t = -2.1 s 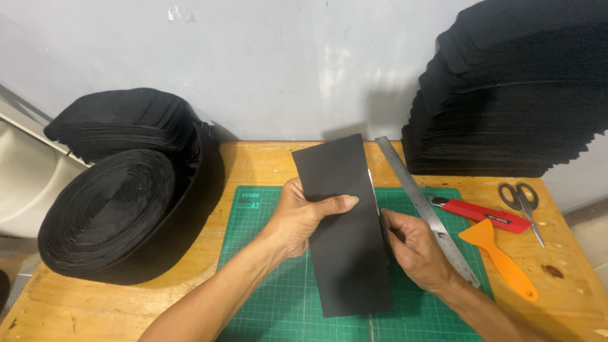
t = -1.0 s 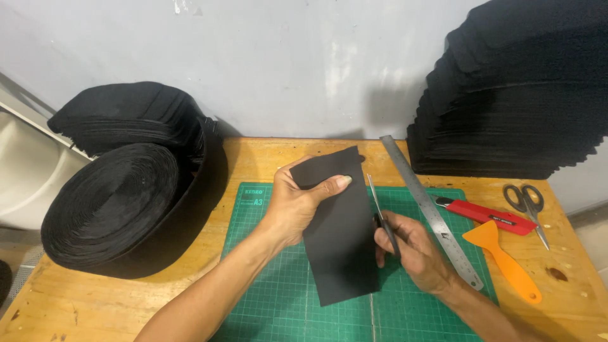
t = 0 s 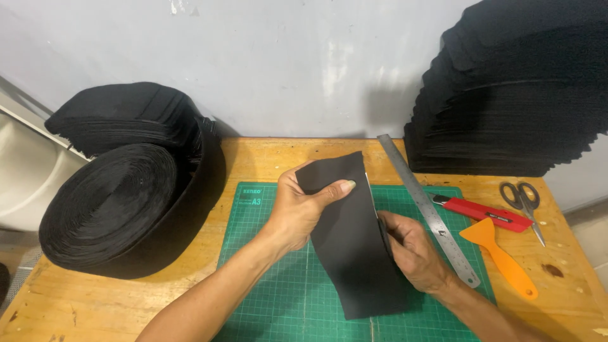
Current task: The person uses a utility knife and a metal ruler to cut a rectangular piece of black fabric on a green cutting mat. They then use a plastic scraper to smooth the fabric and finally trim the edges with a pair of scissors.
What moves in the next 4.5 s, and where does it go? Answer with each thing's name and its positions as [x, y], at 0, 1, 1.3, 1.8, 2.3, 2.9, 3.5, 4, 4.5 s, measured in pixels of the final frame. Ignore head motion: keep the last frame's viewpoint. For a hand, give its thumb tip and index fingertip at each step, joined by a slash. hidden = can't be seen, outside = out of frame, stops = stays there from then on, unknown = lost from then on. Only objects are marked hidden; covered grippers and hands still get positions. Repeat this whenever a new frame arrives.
rectangular piece of black fabric: [351, 236] [357, 243] [358, 251] [358, 251] [359, 251] [358, 252] [353, 247] [350, 243] [357, 256]
black-handled scissors: [379, 220] [381, 213] [383, 215] [384, 213] [385, 211] [383, 211] [394, 199] [376, 214] [413, 192]
left hand: [351, 183]/[339, 181] [357, 195]/[351, 187] [362, 200]/[355, 192] [364, 203]/[358, 192] [363, 200]/[354, 194] [362, 201]/[355, 192] [354, 193]/[347, 186] [357, 192]/[348, 182] [369, 232]/[363, 200]
right hand: [374, 228]/[363, 238] [376, 225]/[364, 234] [377, 224]/[359, 227] [379, 223]/[366, 231] [383, 222]/[378, 236] [377, 224]/[359, 226] [395, 208]/[377, 228] [367, 227]/[368, 235] [393, 211]/[395, 195]

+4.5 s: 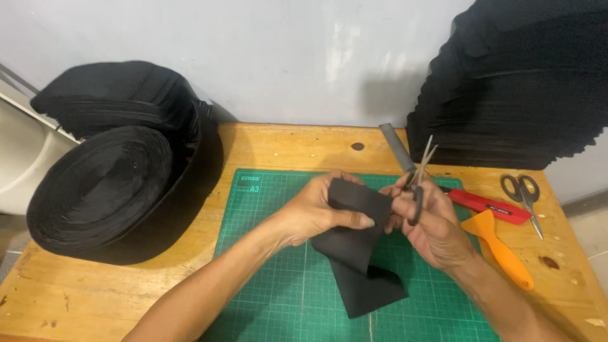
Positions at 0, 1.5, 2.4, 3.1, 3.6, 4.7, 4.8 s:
rectangular piece of black fabric: [357, 245] [328, 169] [305, 151] [307, 152] [306, 152] [324, 162] [334, 163]
black-handled scissors: [416, 182] [406, 182] [375, 207] [376, 204] [375, 204] [389, 191] [410, 180]
left hand: [371, 222]/[365, 190] [371, 188]/[369, 194] [357, 166]/[354, 165] [357, 165]/[356, 167] [356, 166]/[356, 166] [375, 192]/[366, 190] [377, 201]/[372, 192]
right hand: [395, 200]/[397, 185] [390, 200]/[405, 184] [369, 224]/[368, 232] [370, 221]/[369, 235] [372, 223]/[371, 234] [382, 209]/[375, 218] [397, 196]/[393, 210]

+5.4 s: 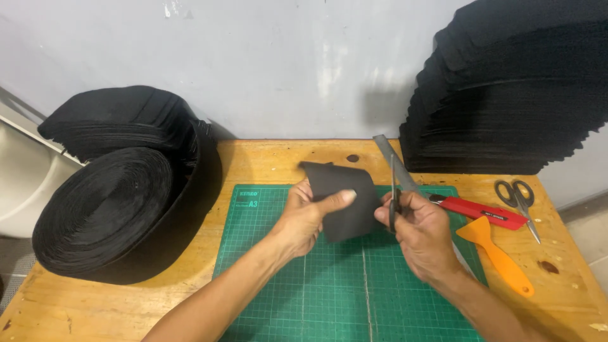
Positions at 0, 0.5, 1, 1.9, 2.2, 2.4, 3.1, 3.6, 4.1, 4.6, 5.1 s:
rectangular piece of black fabric: [342, 195] [310, 151] [308, 151] [318, 161] [321, 165] [321, 164] [322, 162] [332, 176] [312, 162] [313, 163] [318, 171]
black-handled scissors: [394, 195] [385, 204] [372, 216] [372, 217] [372, 213] [380, 212] [376, 215] [394, 198] [394, 198] [375, 223] [373, 220]
left hand: [356, 193]/[347, 178] [333, 177]/[319, 152] [330, 172]/[316, 148] [337, 181]/[326, 156] [339, 183]/[327, 158] [339, 184]/[328, 157] [344, 187]/[331, 161] [354, 202]/[341, 176] [328, 174]/[319, 159] [323, 168]/[313, 153] [326, 171]/[318, 158]
right hand: [375, 211]/[385, 204] [385, 218]/[376, 230] [372, 236]/[372, 245] [370, 235]/[373, 245] [375, 231]/[373, 243] [378, 229]/[373, 239] [377, 236]/[377, 242] [381, 222]/[381, 220] [388, 220]/[382, 227] [370, 237]/[367, 243] [373, 235]/[372, 243]

